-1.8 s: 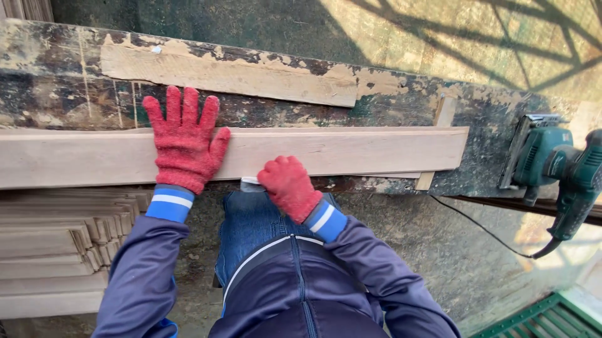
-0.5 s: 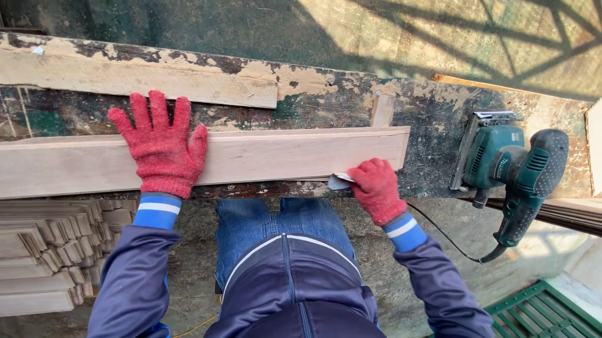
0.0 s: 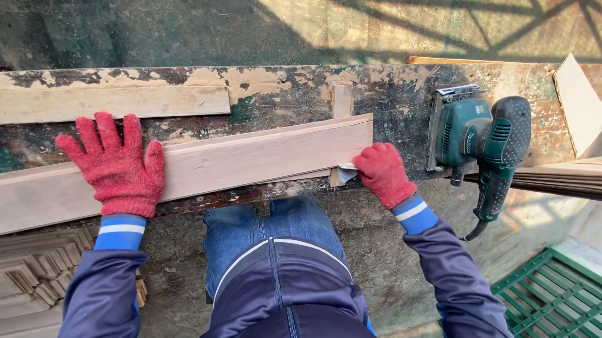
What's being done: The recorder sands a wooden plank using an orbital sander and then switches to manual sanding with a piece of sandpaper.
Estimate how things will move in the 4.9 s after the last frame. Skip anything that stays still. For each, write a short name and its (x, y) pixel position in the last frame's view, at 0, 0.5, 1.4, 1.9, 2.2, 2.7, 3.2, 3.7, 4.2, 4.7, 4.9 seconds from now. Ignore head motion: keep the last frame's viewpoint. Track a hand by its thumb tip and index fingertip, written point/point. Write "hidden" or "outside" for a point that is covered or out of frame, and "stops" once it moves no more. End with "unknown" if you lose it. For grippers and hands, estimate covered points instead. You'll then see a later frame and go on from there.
long pale wooden plank: (188, 169) (182, 164) (167, 125) (167, 125) (157, 136) (121, 150) (121, 144) (116, 145) (111, 151) stops
folded pale blue sandpaper: (347, 173) (350, 169) (278, 175) (251, 185) (250, 164) outside outside outside outside outside outside
left hand: (158, 142)/(131, 110) (159, 141)/(133, 113) (264, 177)/(267, 169) (141, 201)/(160, 204) outside outside outside outside outside stops
right hand: (358, 166)/(357, 162) (364, 159)/(364, 158) (308, 182)/(302, 164) (263, 183)/(240, 173) (229, 170)/(240, 153) outside outside outside outside outside outside

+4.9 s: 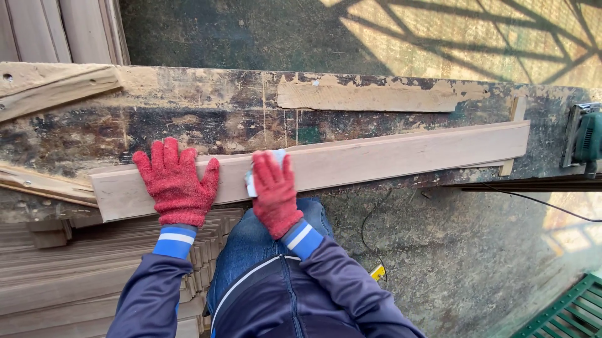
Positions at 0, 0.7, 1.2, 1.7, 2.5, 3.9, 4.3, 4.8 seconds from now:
long pale wooden plank: (315, 166) (317, 169) (316, 170) (315, 171) (317, 170) (301, 177) stops
folded pale blue sandpaper: (263, 169) (355, 153) (347, 153) (390, 163) (385, 168) (291, 168) (349, 159) (337, 165)
right hand: (262, 176)/(265, 159) (333, 161)/(341, 148) (328, 162)/(335, 149) (368, 166)/(376, 158) (364, 176)/(369, 169) (308, 175)/(286, 171) (355, 163)/(335, 162) (336, 170)/(323, 169)

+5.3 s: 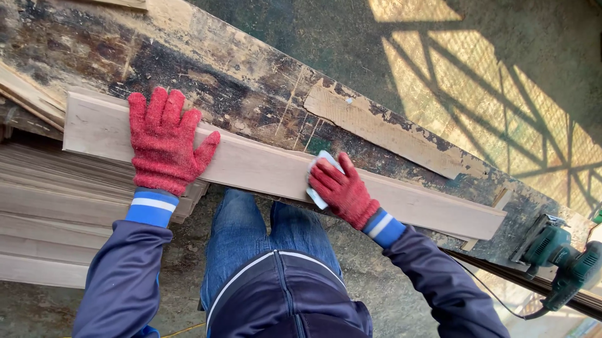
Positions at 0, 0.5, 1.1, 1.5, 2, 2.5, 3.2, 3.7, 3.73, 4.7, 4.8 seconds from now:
long pale wooden plank: (282, 174) (281, 174) (290, 183) (308, 188) (309, 192) (302, 194) (293, 191) (296, 189) (297, 188) (302, 189) (306, 189)
folded pale blue sandpaper: (322, 177) (305, 170) (302, 178) (378, 200) (348, 192) (355, 193) (295, 187) (269, 200) (274, 201) (260, 177) (279, 177)
left hand: (219, 133)/(196, 113) (219, 134)/(196, 115) (226, 145)/(203, 125) (227, 145)/(204, 127) (221, 144)/(198, 128) (218, 145)/(192, 130) stops
right hand: (318, 183)/(307, 178) (303, 175)/(296, 171) (305, 187)/(294, 179) (367, 215)/(365, 193) (331, 194)/(337, 185) (337, 191)/(345, 183) (289, 195)/(297, 183) (265, 207)/(268, 195) (272, 208)/(275, 196) (261, 189)/(265, 169) (276, 191)/(276, 172)

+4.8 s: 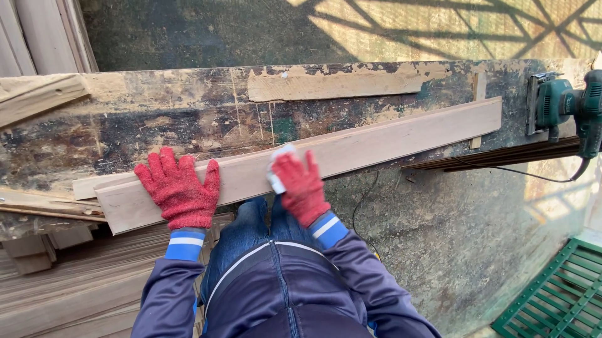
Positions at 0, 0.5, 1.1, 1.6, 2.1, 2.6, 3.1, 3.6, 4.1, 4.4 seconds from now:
folded pale blue sandpaper: (280, 165) (309, 165) (390, 140) (337, 143) (359, 138) (326, 148) (324, 150) (330, 151) (365, 139) (342, 147)
left hand: (216, 161)/(189, 159) (215, 162)/(190, 160) (256, 143)/(238, 146) stops
right hand: (285, 178)/(275, 162) (318, 179)/(306, 161) (405, 152)/(382, 141) (346, 145)/(331, 147) (362, 140)/(353, 141) (334, 158)/(320, 148) (329, 160)/(317, 147) (334, 164)/(326, 146) (357, 154)/(354, 136) (350, 155)/(333, 148)

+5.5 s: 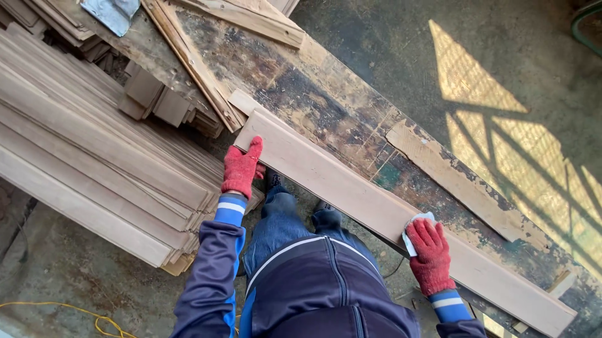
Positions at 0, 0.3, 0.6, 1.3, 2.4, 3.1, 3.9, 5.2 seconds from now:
long pale wooden plank: (386, 214) (382, 214) (376, 199) (381, 197) (394, 210) (402, 210) (396, 208) (347, 193)
folded pale blue sandpaper: (417, 231) (320, 169) (305, 148) (402, 196) (421, 211) (376, 186) (445, 229) (368, 192)
left hand: (256, 140)/(252, 151) (257, 142)/(256, 157) (256, 138)/(255, 152) (250, 131)/(252, 153) (259, 133)/(260, 148) (259, 133)/(260, 147) (256, 129)/(258, 144) (323, 185)/(317, 201)
right hand: (413, 248)/(406, 223) (318, 178)/(311, 165) (309, 162)/(298, 145) (388, 201)/(395, 188) (405, 210)/(419, 202) (371, 193)/(390, 186) (430, 227)/(444, 221) (374, 200)/(364, 195)

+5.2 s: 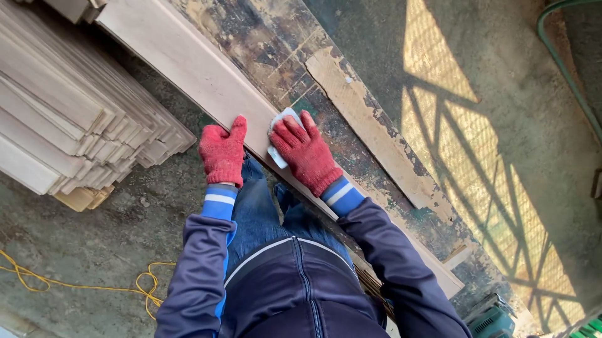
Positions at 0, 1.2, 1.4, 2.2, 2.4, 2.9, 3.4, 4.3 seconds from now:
long pale wooden plank: (268, 136) (263, 139) (266, 140) (290, 145) (304, 153) (319, 175) (341, 209) (335, 203)
folded pale blue sandpaper: (283, 134) (282, 139) (252, 109) (331, 161) (386, 214) (387, 227) (395, 257) (429, 297)
left hand: (239, 120)/(230, 137) (231, 121)/(221, 137) (231, 121)/(222, 136) (244, 112)/(231, 128) (255, 117)/(239, 133) (256, 120)/(247, 134) (309, 190)/(301, 201) (300, 180)/(294, 191)
right hand: (287, 146)/(276, 137) (280, 149)/(270, 138) (256, 126)/(241, 111) (328, 172)/(327, 156) (371, 225)/(381, 204) (373, 236)/(386, 221) (387, 269)/(399, 254) (418, 303)/(425, 290)

